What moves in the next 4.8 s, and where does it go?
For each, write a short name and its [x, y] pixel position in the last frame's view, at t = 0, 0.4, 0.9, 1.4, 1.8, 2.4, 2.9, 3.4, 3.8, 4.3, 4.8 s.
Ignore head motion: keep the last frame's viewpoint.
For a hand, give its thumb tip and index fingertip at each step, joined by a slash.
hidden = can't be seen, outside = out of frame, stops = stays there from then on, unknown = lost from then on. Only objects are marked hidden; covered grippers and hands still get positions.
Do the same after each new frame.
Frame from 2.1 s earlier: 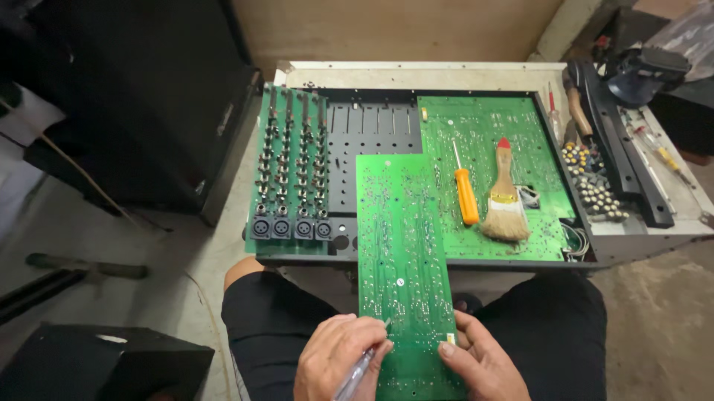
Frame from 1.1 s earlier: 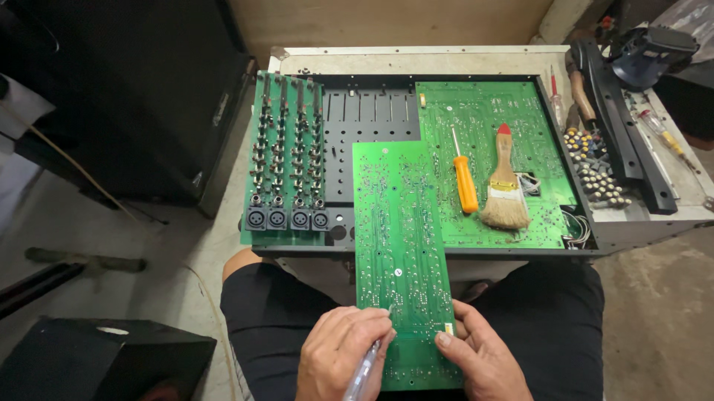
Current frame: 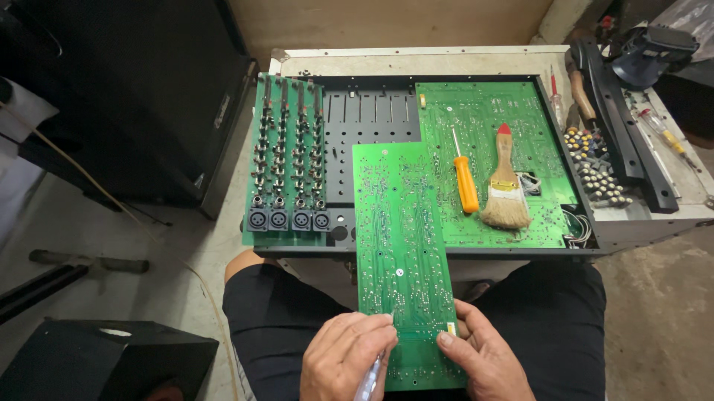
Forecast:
long green circuit board: [403, 261] [406, 255] [403, 254] [395, 248] [392, 247] [400, 246] [402, 244] [404, 243] [407, 242] stops
clear tester screwdriver with red cap: [370, 375] [380, 365] [375, 360] [341, 336] [339, 337] [354, 336] [370, 342] [341, 322] [353, 320] [356, 317] [367, 319]
left hand: [392, 341]/[387, 330] [398, 329]/[396, 317] [392, 322]/[389, 310] [378, 308]/[368, 298] [376, 310]/[366, 300] [388, 308]/[376, 300] [401, 313]/[389, 305] [383, 300]/[373, 294] [394, 300]/[382, 293] [393, 298]/[382, 290] [401, 291]/[391, 284]
right hand: [444, 336]/[438, 302] [446, 329]/[440, 297] [442, 326]/[435, 296] [435, 319]/[429, 290] [432, 318]/[428, 289] [440, 316]/[435, 288] unknown

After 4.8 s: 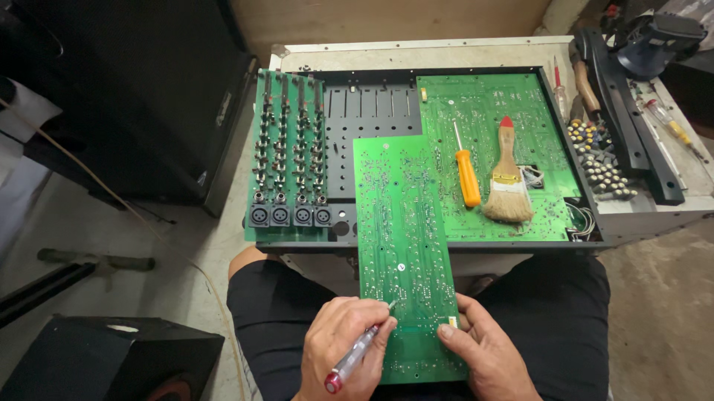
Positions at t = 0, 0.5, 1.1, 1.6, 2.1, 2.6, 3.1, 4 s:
long green circuit board: [404, 255] [408, 250] [413, 248] [415, 246] [415, 251] [418, 252] stops
clear tester screwdriver with red cap: [358, 350] [365, 337] [376, 329] [353, 333] [365, 347] [380, 350] [402, 363] [410, 364]
left hand: [393, 320]/[382, 314] [398, 307]/[387, 298] [405, 301]/[394, 291] [395, 301]/[383, 293] [407, 319]/[395, 310] [420, 328]/[407, 318] [426, 331]/[423, 323] [430, 329]/[426, 321]
right hand: [446, 327]/[437, 297] [451, 323]/[443, 293] [456, 322]/[449, 291] [461, 320]/[452, 289] [462, 325]/[452, 294] [464, 325]/[454, 296] stops

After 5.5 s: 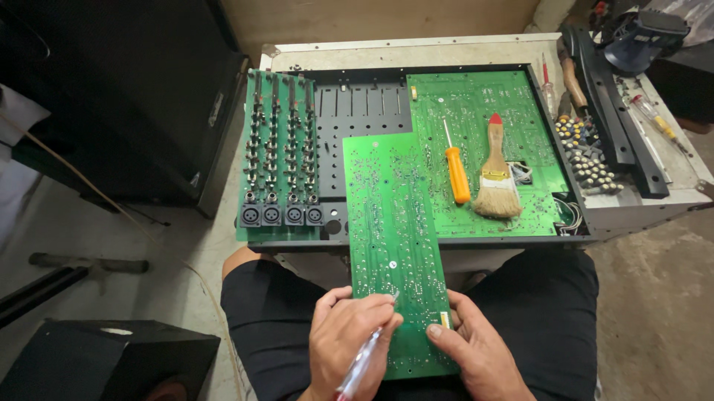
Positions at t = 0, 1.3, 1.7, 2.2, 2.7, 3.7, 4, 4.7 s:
long green circuit board: [396, 252] [393, 247] [395, 244] [396, 240] [390, 244] [389, 240] [381, 243] [386, 253]
clear tester screwdriver with red cap: [364, 355] [387, 358] [391, 352] [398, 356] [384, 360] [346, 350] [343, 365] [360, 376]
left hand: [402, 314]/[389, 308] [401, 321]/[393, 311] [404, 315]/[396, 305] [409, 324]/[405, 315] [395, 325]/[388, 318] [371, 309]/[362, 305] [363, 327]/[355, 319] [374, 339]/[367, 330]
right hand: [433, 326]/[427, 292] [429, 319]/[426, 288] [433, 315]/[428, 285] [432, 311]/[427, 281] [428, 314]/[424, 283] [427, 310]/[422, 280] [418, 314]/[415, 282] [425, 329]/[420, 296]

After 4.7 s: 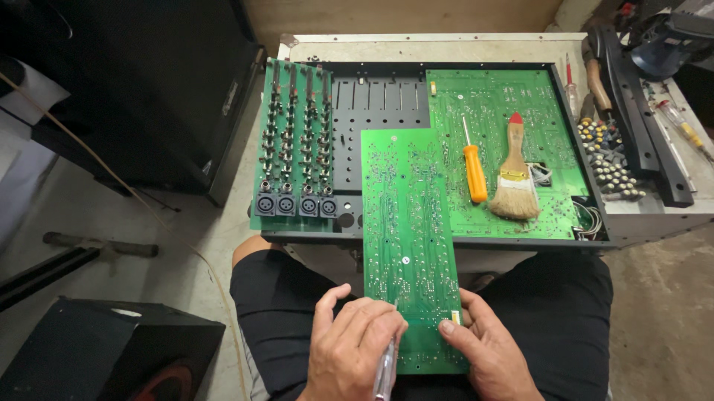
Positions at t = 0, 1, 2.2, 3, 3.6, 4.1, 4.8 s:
clear tester screwdriver with red cap: [387, 363] [402, 364] [389, 348] [383, 374] [395, 372] [395, 363] [380, 354]
left hand: [401, 329]/[396, 319] [407, 326]/[404, 316] [399, 314]/[393, 299] [398, 336]/[393, 329] [407, 330]/[402, 320] [410, 328]/[407, 319] [407, 309]/[399, 302]

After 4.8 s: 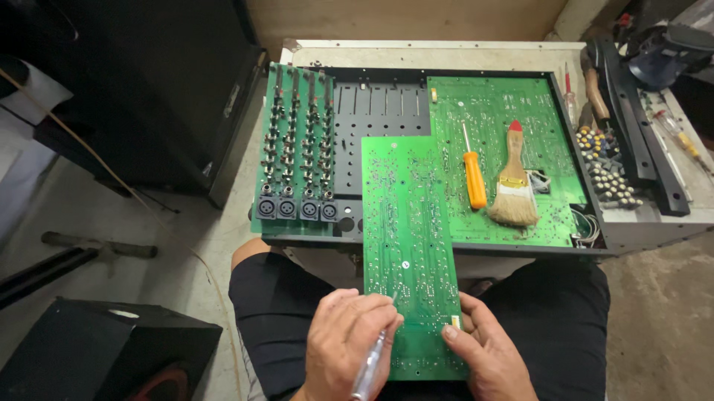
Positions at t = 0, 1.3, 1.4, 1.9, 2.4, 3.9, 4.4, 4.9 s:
long green circuit board: [408, 253] [422, 263] [417, 262] [417, 258] stops
clear tester screwdriver with red cap: [371, 360] [355, 371] [353, 380] [398, 382] [405, 380] [407, 382] [408, 379] [411, 376]
left hand: [400, 315]/[392, 307] [397, 345]/[382, 337] [388, 351]/[375, 345] [411, 345]/[400, 334] [413, 347]/[406, 334] [420, 348]/[410, 340] [421, 344]/[415, 332] [420, 344]/[417, 330]
right hand: [450, 329]/[445, 295] [478, 359]/[457, 335] [470, 364]/[463, 334] [452, 363]/[451, 330] [453, 362]/[453, 329] stops

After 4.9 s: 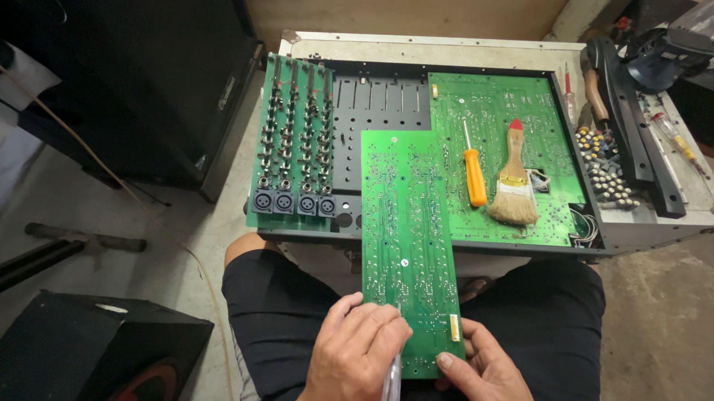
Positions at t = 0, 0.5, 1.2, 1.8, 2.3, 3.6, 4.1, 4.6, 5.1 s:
clear tester screwdriver with red cap: [394, 373] [394, 371] [393, 373] [407, 387] [373, 386] [342, 365] [347, 361] stops
left hand: [404, 341]/[401, 325] [404, 337]/[399, 322] [404, 337]/[401, 324] [409, 347]/[406, 338] [390, 353]/[383, 348] [351, 335]/[349, 319] [356, 333]/[356, 311] [354, 329]/[359, 307] [356, 328]/[363, 309]
right hand: [443, 359]/[442, 321] [443, 359]/[441, 321] [444, 359]/[443, 323] [447, 360]/[445, 320] [446, 361]/[444, 323] [438, 347]/[443, 322] stops

